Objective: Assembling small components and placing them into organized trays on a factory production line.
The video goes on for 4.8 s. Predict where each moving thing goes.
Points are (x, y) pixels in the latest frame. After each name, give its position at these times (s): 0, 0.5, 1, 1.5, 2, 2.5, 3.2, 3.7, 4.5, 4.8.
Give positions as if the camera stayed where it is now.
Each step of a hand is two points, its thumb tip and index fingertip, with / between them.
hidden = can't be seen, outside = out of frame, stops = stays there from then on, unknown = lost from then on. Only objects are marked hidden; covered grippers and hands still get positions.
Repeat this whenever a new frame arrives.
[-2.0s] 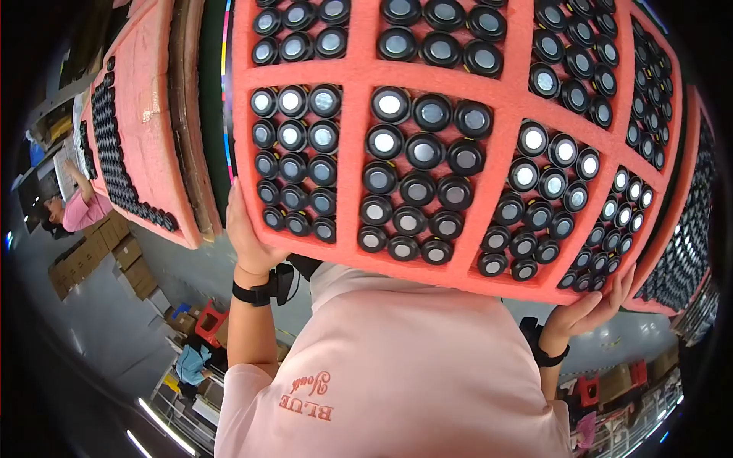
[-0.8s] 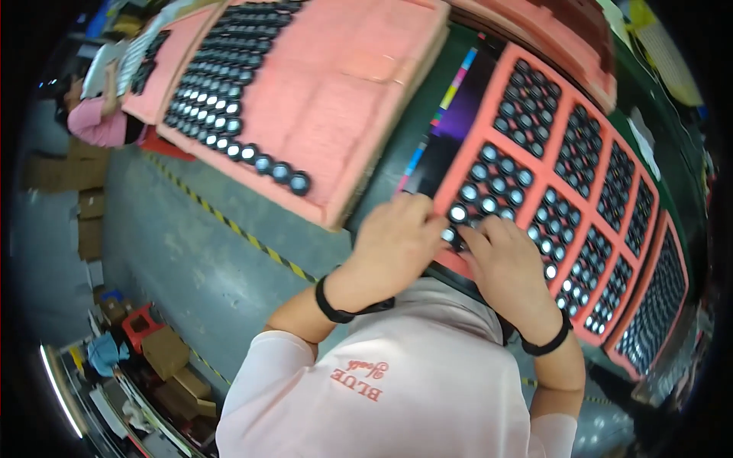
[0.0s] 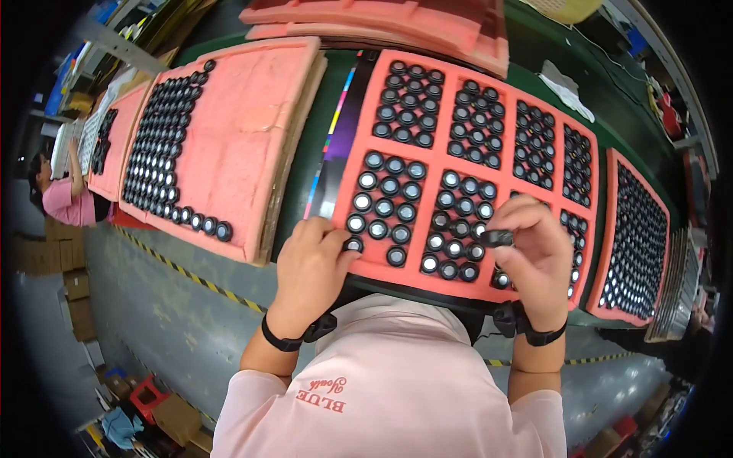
round black component: (353, 245) (368, 234) (468, 167) (464, 182) (472, 179) (472, 179) (467, 186) (466, 186) (466, 178) (466, 180)
round black component: (496, 238) (493, 187) (496, 187) (492, 197) (501, 191) (498, 192) stops
left hand: (350, 255)/(346, 239) (365, 247)/(366, 228) (466, 177)/(469, 151) (465, 197)/(475, 171) (457, 203)/(474, 152) (456, 202)/(473, 158) (463, 198)/(473, 176) stops
right hand: (485, 250)/(493, 228) (492, 199)/(497, 175) (491, 198)/(498, 172) (483, 206)/(492, 181) (490, 207)/(514, 175) (487, 209)/(511, 178) (490, 207)/(498, 181) (487, 209)/(493, 180) stops

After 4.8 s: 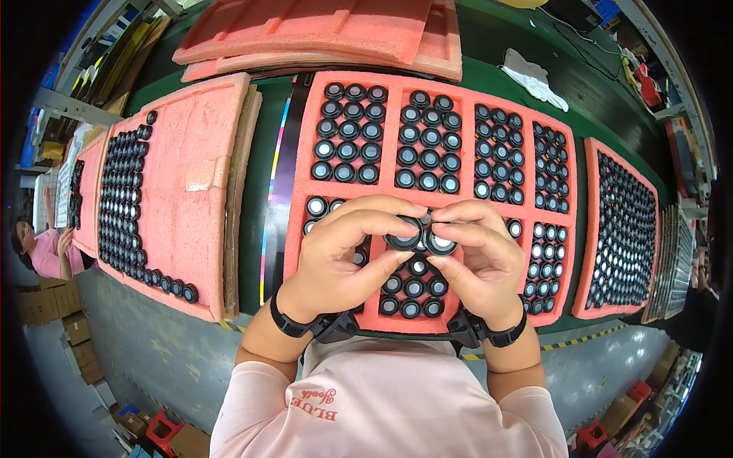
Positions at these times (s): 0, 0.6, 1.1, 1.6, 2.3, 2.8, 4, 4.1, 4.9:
round black component: (403, 234) (403, 238) (387, 271) (223, 290) (181, 284) (153, 256) (147, 258) stops
round black component: (441, 238) (442, 241) (453, 233) (431, 229) (434, 230) (426, 231) (376, 269) (376, 270) (166, 254)
left hand: (408, 254)/(413, 228) (406, 242)/(416, 217) (409, 274)/(414, 240) (239, 288)/(226, 281) (184, 281)/(180, 277) (152, 254)/(149, 250) (369, 281)/(363, 258) (371, 280)/(366, 257) (165, 252)/(160, 245)
right hand: (429, 259)/(434, 228) (431, 250)/(436, 223) (458, 221)/(460, 201) (435, 223)/(430, 209) (436, 222)/(434, 207) (430, 227)/(428, 212) (397, 270)/(387, 248) (395, 272)/(384, 251) (404, 262)/(393, 253)

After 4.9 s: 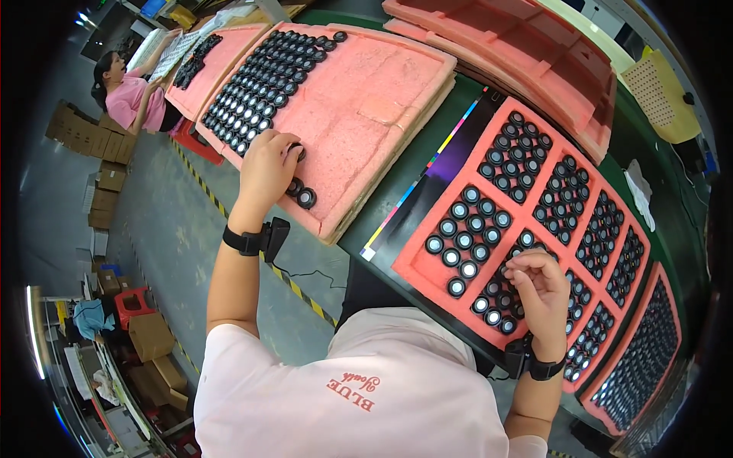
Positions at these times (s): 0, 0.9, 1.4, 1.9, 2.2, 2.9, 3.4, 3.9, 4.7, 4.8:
round black component: (456, 287) (456, 287) (456, 287) (456, 287) (455, 288) (565, 258) (554, 254) stops
round black component: (480, 305) (480, 305) (480, 305) (480, 305) (483, 306) (588, 291) (576, 273) stops
left hand: (297, 150)/(296, 141) (386, 219)/(392, 204) (447, 290)/(449, 276) (451, 294)/(451, 278) (448, 296)/(452, 281) (556, 272)/(577, 249) (547, 270)/(564, 248) (540, 269)/(572, 232) (549, 266)/(563, 243) (547, 264)/(565, 242)
right hand: (517, 274)/(516, 262) (535, 291)/(537, 281) (490, 319)/(501, 310) (479, 314)/(494, 305) (477, 313)/(492, 305) (571, 293)/(588, 278) (558, 281)/(577, 264) (560, 282)/(594, 263) (565, 278)/(586, 263) (564, 278)/(583, 261)

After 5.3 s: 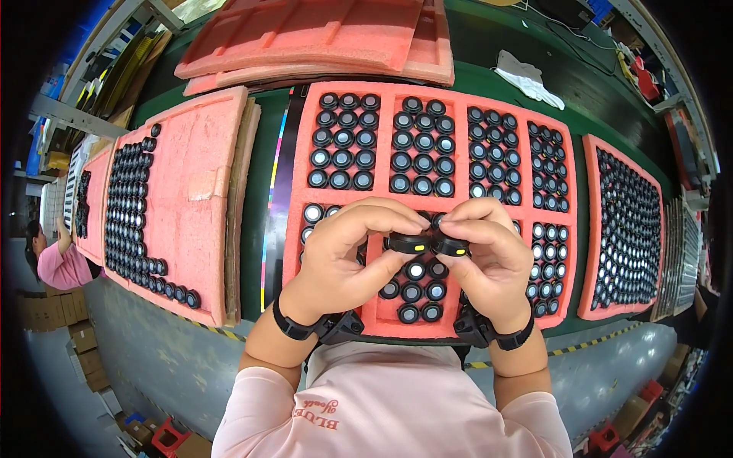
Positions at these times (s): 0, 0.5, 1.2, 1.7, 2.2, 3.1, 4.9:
round black component: (408, 243) (409, 233) (408, 235) (408, 241) (410, 227) (304, 171) (231, 119)
round black component: (450, 245) (448, 236) (448, 235) (449, 242) (443, 225) (331, 164) (235, 103)
left hand: (412, 259)/(413, 230) (412, 257)/(417, 230) (411, 250)/(419, 221) (412, 245)/(425, 222) (429, 234)/(429, 209) (338, 167)/(322, 162) (222, 111)/(228, 104)
right hand: (439, 256)/(442, 228) (436, 259)/(444, 225) (437, 253)/(446, 220) (437, 250)/(442, 225) (449, 238)/(450, 209) (450, 217)/(443, 196) (437, 219)/(430, 207)

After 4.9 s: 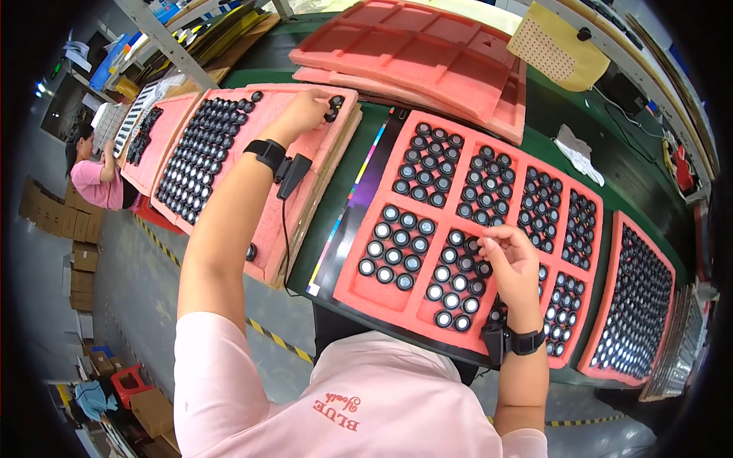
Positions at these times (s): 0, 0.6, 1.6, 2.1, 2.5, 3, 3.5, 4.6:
round black component: (404, 281) (404, 281) (406, 286) (407, 258) (484, 226) (475, 237) stops
round black component: (434, 292) (434, 292) (438, 297) (471, 284) (516, 247) (505, 247) stops
left hand: (325, 104)/(329, 101) (387, 272)/(393, 258) (405, 295)/(405, 279) (409, 269)/(414, 250) (481, 241)/(491, 217) (474, 248)/(484, 225) (469, 247)/(488, 209) (474, 246)/(486, 218)
right hand: (487, 241)/(483, 231) (465, 262)/(463, 256) (437, 303)/(447, 292) (460, 296)/(467, 278) (497, 259)/(512, 235) (491, 256)/(500, 232) (493, 258)/(515, 225) (498, 253)/(511, 233)

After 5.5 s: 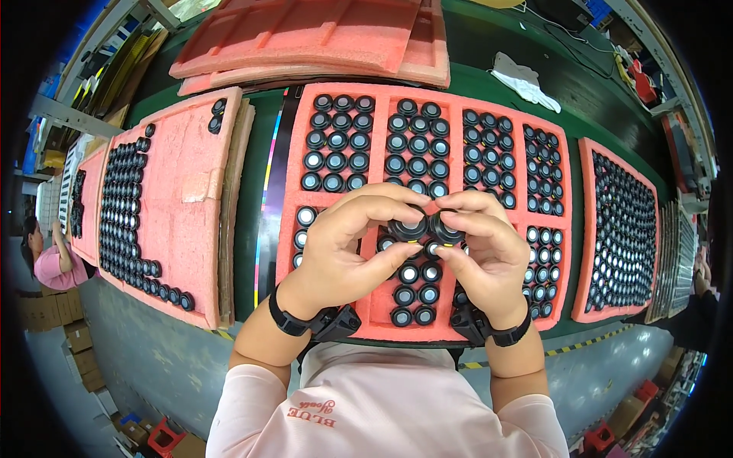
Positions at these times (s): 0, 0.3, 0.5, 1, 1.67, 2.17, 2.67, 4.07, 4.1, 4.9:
round black component: (408, 224) (408, 224) (408, 225) (407, 225) (406, 232) (398, 230) (240, 183) (210, 160) (211, 160) (204, 168)
round black component: (447, 228) (446, 227) (446, 227) (445, 228) (446, 232) (431, 226) (262, 175) (210, 144) stops
left hand: (410, 246)/(414, 219) (407, 243)/(415, 219) (408, 243)/(417, 221) (408, 243)/(419, 218) (415, 243)/(420, 217) (420, 237)/(424, 214) (270, 170)/(269, 167) (204, 153)/(209, 145) (205, 154)/(209, 146) (312, 296)/(308, 280)
right hand: (435, 251)/(441, 217) (436, 250)/(440, 218) (438, 251)/(440, 219) (437, 249)/(440, 217) (437, 246)/(440, 221) (441, 233)/(443, 204) (449, 220)/(442, 202) (440, 217)/(430, 209) (439, 218)/(430, 209) (358, 270)/(354, 259)

